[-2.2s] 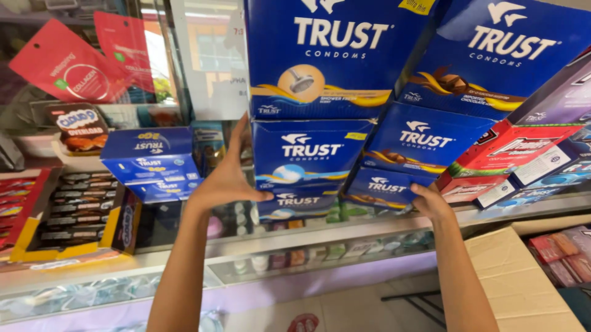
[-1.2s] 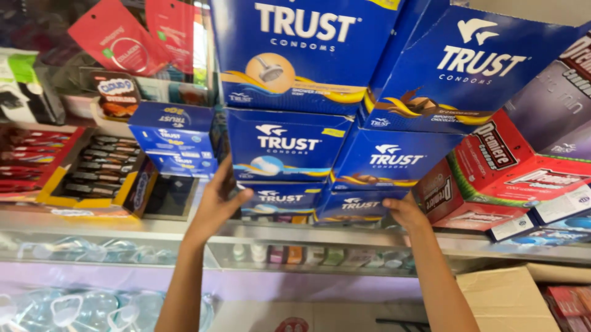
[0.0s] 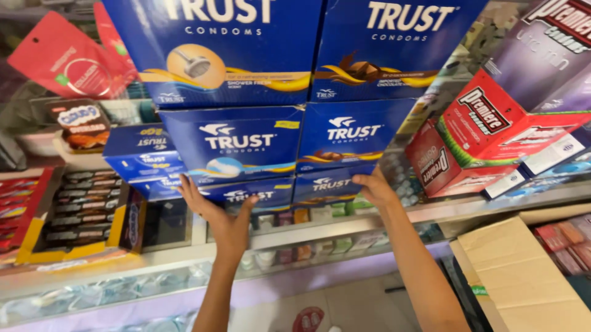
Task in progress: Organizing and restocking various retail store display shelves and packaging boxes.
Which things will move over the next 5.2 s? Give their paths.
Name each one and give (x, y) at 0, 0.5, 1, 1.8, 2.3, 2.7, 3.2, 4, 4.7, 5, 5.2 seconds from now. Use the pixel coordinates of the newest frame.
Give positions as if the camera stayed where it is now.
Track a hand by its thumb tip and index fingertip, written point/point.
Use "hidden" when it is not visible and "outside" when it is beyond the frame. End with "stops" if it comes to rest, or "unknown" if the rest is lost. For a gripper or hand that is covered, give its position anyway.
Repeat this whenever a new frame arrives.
purple Premiere box stack with small blue box: (545, 60) (545, 60) outside outside outside (564, 137) (486, 154) (446, 139) (446, 125) stops
left hand: (258, 198)/(191, 180) (335, 219)/(326, 215) outside/(554, 10) outside outside/(574, 52) (488, 218)/(449, 146) (418, 232)/(391, 180) (396, 205)/(376, 186) (403, 188)/(382, 172) (369, 206)/(364, 194) (286, 216)/(272, 212)
right hand: (353, 179)/(349, 156) (433, 181)/(428, 151) outside outside outside (538, 181)/(531, 172) (466, 214)/(462, 201) (437, 206)/(440, 205) (443, 193)/(443, 198) (429, 198)/(431, 203) (408, 205)/(410, 209)

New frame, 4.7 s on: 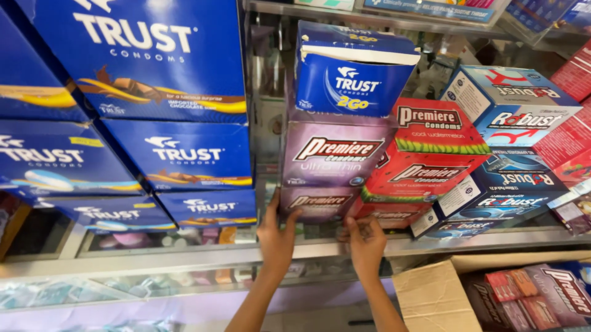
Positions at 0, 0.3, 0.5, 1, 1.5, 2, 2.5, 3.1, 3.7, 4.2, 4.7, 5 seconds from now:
stack of large blue Trust boxes: (120, 138) (120, 138) (120, 138) (142, 124) (134, 124) (144, 128) stops
pair of small blue Trust 2Go boxes: outside outside outside outside outside outside outside (37, 152) (48, 156) stops
left hand: (298, 210)/(277, 190) (249, 224)/(241, 211) (133, 225)/(110, 219) (90, 202)/(71, 170) (88, 201)/(48, 156) outside outside outside outside (96, 214)/(85, 203) (339, 283)/(324, 267) (182, 239)/(156, 236)
right hand: (351, 220)/(352, 225) (339, 224)/(342, 229) (306, 229)/(309, 233) (233, 208)/(271, 189) (218, 208)/(239, 190) (76, 245)/(71, 230) (32, 219)/(83, 185) (32, 218)/(83, 185) (114, 260)/(116, 242) (313, 272)/(329, 254) (387, 315)/(412, 294) (250, 255)/(256, 227)

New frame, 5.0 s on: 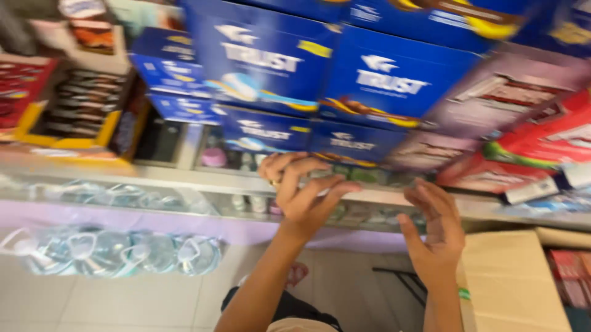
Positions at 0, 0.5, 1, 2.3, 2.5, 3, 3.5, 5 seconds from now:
left hand: (359, 189)/(338, 183) (218, 150)/(206, 169) (355, 195)/(332, 203) outside outside outside outside outside
right hand: (402, 215)/(421, 188) (370, 195)/(356, 213) (442, 289)/(457, 291) outside outside outside outside outside

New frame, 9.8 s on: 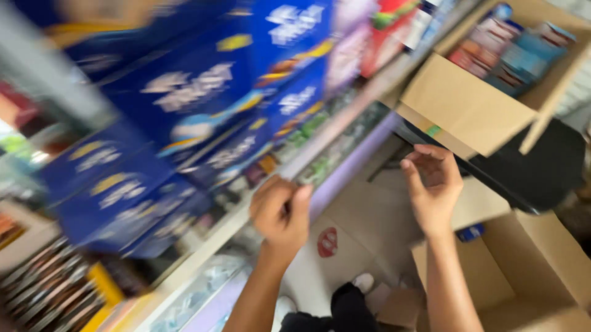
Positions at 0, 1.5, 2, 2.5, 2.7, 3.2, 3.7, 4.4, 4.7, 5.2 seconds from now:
small blue Trust 2Go box: (470, 232) (470, 232) (509, 241) (561, 262) outside outside outside (263, 262) (169, 207) (171, 177)
left hand: (308, 182)/(297, 199) (576, 274)/(571, 260) unknown
right hand: (409, 162)/(422, 148) (536, 260)/(549, 256) (509, 246)/(510, 242) (564, 269)/(567, 268) outside outside outside (349, 267)/(338, 228) (300, 320)/(284, 301) (299, 291)/(287, 280)

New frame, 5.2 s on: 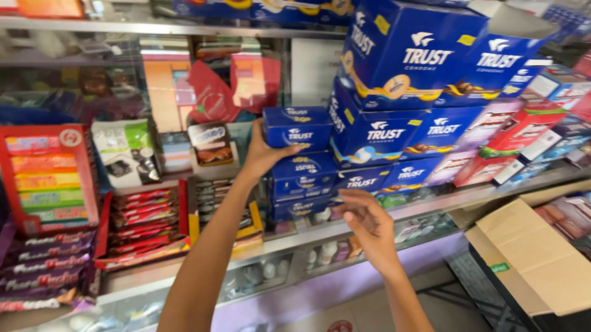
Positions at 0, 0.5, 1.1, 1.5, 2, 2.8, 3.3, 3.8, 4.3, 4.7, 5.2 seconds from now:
small blue Trust 2Go box: (296, 129) (306, 137) hidden hidden hidden hidden hidden hidden hidden hidden hidden
open cardboard box with display packs: (540, 244) (540, 244) (540, 244) (540, 244) outside outside outside stops
purple and red Premiere display pack: (568, 217) (568, 217) (568, 217) (568, 217) (568, 217) (568, 217) (568, 217) (587, 282) outside outside outside
left hand: (298, 148)/(270, 118) (272, 120)/(273, 128) (570, 246)/(571, 239) outside (587, 237)/(586, 227) outside outside (546, 281)/(536, 284) (562, 277)/(548, 277) (571, 280)/(553, 287) outside
right hand: (347, 214)/(345, 199) (479, 206)/(480, 209) outside outside outside outside outside outside outside outside outside

